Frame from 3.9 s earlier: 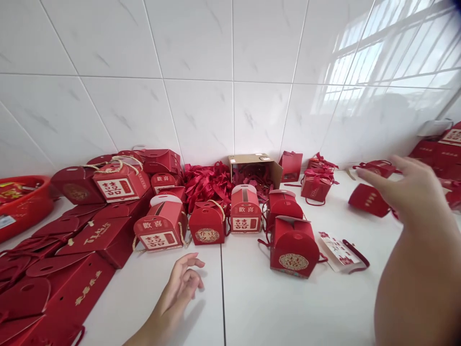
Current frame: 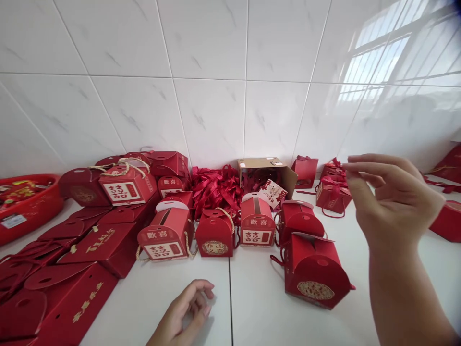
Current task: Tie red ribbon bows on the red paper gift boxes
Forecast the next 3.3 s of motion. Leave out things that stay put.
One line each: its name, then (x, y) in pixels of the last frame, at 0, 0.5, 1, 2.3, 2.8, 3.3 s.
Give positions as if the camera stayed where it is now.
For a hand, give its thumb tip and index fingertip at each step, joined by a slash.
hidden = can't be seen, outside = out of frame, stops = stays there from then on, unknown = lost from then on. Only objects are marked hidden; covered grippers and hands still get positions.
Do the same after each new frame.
small red gift box with gold emblem and rope handle: (215, 235) (215, 235) (215, 235) (215, 235) (213, 265) (229, 297)
left hand: (209, 302)/(215, 295) (187, 230)/(189, 229) (215, 194)/(213, 191) (198, 236)/(201, 217) (201, 251)/(205, 255) (210, 272)/(218, 255)
right hand: (350, 175)/(348, 168) (302, 241)/(287, 234) (308, 309)/(280, 285) unknown

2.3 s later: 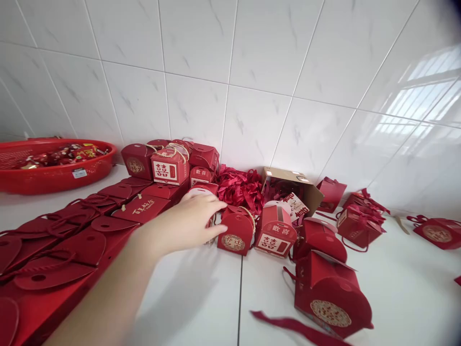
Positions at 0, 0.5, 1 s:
small red gift box with gold emblem and rope handle: (236, 232) (235, 251) (243, 286)
left hand: (231, 221)/(233, 206) (235, 234)/(234, 240) (237, 255)/(240, 244)

